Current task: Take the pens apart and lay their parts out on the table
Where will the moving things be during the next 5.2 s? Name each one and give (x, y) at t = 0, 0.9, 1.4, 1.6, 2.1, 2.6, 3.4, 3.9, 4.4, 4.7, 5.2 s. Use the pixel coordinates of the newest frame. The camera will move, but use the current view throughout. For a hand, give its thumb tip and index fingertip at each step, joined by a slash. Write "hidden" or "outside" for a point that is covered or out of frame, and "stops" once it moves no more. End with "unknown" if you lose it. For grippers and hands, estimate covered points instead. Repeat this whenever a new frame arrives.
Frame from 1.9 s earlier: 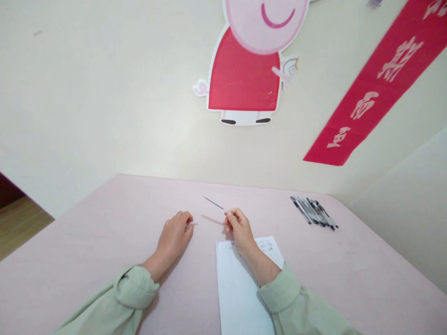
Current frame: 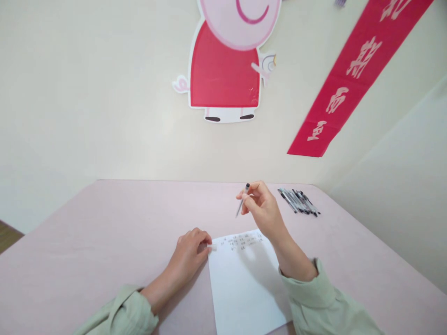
clear pen with black end: (242, 200) (242, 237) (243, 239) stops
right hand: (243, 194)/(248, 195) (231, 235)/(229, 237) (230, 240)/(232, 243) (231, 240)/(232, 244) (231, 242)/(231, 246) stops

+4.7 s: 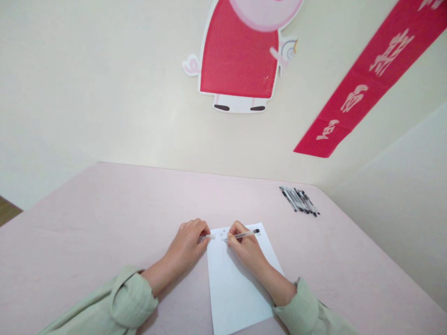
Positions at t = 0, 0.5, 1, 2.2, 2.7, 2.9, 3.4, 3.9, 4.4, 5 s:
clear pen with black end: (243, 234) (244, 235) (244, 235) (258, 241) (254, 237) (245, 236) (252, 230) (239, 238) stops
clear pen cap: (210, 236) (209, 236) (210, 237) (210, 235) (204, 229) stops
white sheet of paper with writing: (243, 273) (243, 273) (243, 273) (242, 271) (233, 265) stops
left hand: (206, 238)/(208, 239) (206, 238)/(209, 239) (207, 238)/(209, 239) (206, 237)/(207, 237) (202, 230)/(202, 231) stops
right hand: (231, 235)/(232, 240) (231, 236)/(231, 240) (231, 234)/(231, 239) (244, 234)/(243, 233) (240, 231)/(236, 235) (232, 235)/(232, 235) (238, 225)/(240, 230) (227, 235)/(228, 239) stops

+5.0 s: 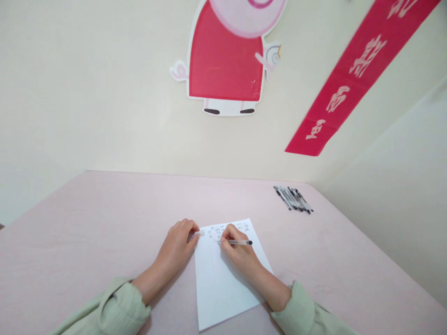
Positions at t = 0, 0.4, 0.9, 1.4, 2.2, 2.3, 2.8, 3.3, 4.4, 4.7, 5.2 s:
clear pen with black end: (235, 242) (235, 240) (237, 240) (237, 239) (242, 236) (244, 236) (242, 238) (244, 237) (245, 235) (245, 236) (238, 237)
right hand: (224, 240)/(225, 244) (224, 239)/(226, 242) (225, 239)/(227, 242) (225, 236)/(227, 241) (230, 234)/(232, 240) (232, 235)/(233, 240) (231, 237)/(232, 241) (233, 236)/(234, 240) (234, 234)/(235, 239) (234, 233)/(235, 239) (227, 232)/(220, 232)

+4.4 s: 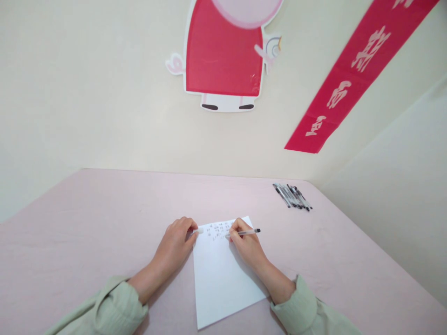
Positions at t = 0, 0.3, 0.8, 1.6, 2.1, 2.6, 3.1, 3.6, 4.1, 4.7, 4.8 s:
clear pen with black end: (244, 233) (243, 233) (237, 235) (235, 235) (233, 233) (232, 233) (222, 227) (215, 230) (209, 237) (208, 236) (206, 232)
clear pen cap: (198, 231) (198, 231) (201, 230) (201, 228) (202, 230) (203, 233) (201, 232) (197, 225) (195, 226) (194, 224) (190, 223)
left hand: (196, 232)/(196, 233) (196, 233)/(196, 234) (200, 234)/(202, 233) (203, 231)/(205, 232) (203, 234)/(206, 233) (204, 235)/(208, 236) (203, 236)/(208, 236) (200, 223)/(202, 226) (202, 227)/(199, 215) (200, 225)/(199, 219) (197, 221)/(196, 216)
right hand: (233, 232)/(234, 237) (233, 231)/(234, 237) (226, 229)/(219, 230) (228, 228)/(215, 225) (222, 230)/(222, 232) (223, 230)/(223, 234) (230, 223)/(228, 222) (222, 232)/(218, 236) (215, 243)/(210, 247) (213, 242)/(209, 244) (214, 241)/(210, 240)

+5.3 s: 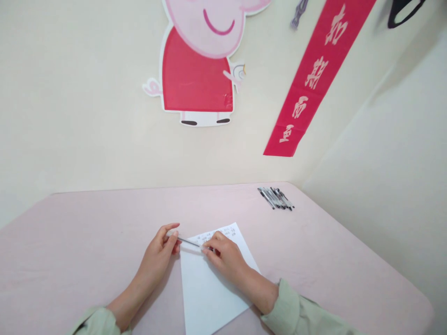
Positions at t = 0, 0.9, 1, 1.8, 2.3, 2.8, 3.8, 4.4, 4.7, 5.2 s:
clear pen with black end: (190, 243) (272, 197) (272, 198) hidden hidden hidden hidden hidden hidden hidden
white sheet of paper with writing: (217, 278) (217, 278) (217, 278) (218, 289) (220, 296) (206, 294) (202, 304) stops
bunch of black and clear pens: (276, 198) (276, 198) (276, 198) (276, 198) (276, 198) (276, 198) (272, 194) (269, 192) (257, 195) (193, 224)
left hand: (179, 231)/(179, 226) (180, 232)/(183, 229) (180, 232)/(184, 229) (185, 248)/(189, 241) (176, 259)/(187, 249) (167, 253)/(173, 242) (170, 250)/(170, 241) (171, 249)/(171, 240) (173, 248)/(175, 241) (170, 259)/(178, 259)
right hand: (206, 250)/(202, 251) (271, 204)/(269, 204) (272, 204)/(270, 204) (230, 240)/(225, 232) (234, 257)/(226, 249) (233, 251)/(227, 243) (270, 201)/(279, 192) (271, 199)/(272, 189) (259, 203)/(259, 192) (203, 237)/(196, 218)

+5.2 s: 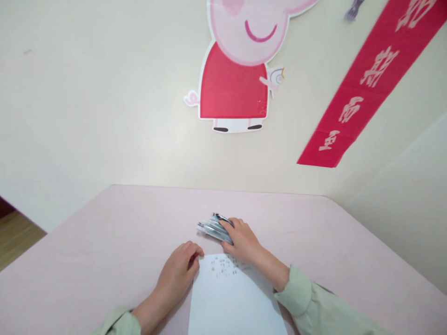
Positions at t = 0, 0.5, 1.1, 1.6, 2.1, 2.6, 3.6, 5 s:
bunch of black and clear pens: (218, 230) (209, 241) (154, 238) (140, 233) (119, 236) (111, 241) (100, 246) (100, 246)
clear pen with black grip: hidden hidden hidden hidden hidden (128, 254) (186, 237) (166, 231)
black pen cap: hidden hidden hidden hidden hidden (146, 236) (192, 223) (202, 225)
left hand: (195, 261)/(202, 262) (199, 260)/(200, 254) (162, 238)/(156, 222) (144, 241)/(143, 222) (124, 241)/(120, 223) (122, 243)/(115, 227) (189, 238)/(195, 242) (170, 231)/(175, 236)
right hand: (226, 244)/(220, 223) (214, 258)/(213, 232) (157, 268)/(159, 229) (176, 251)/(167, 239) (177, 255)/(163, 250) (177, 255)/(163, 252) (189, 219)/(179, 233) (202, 232)/(199, 227)

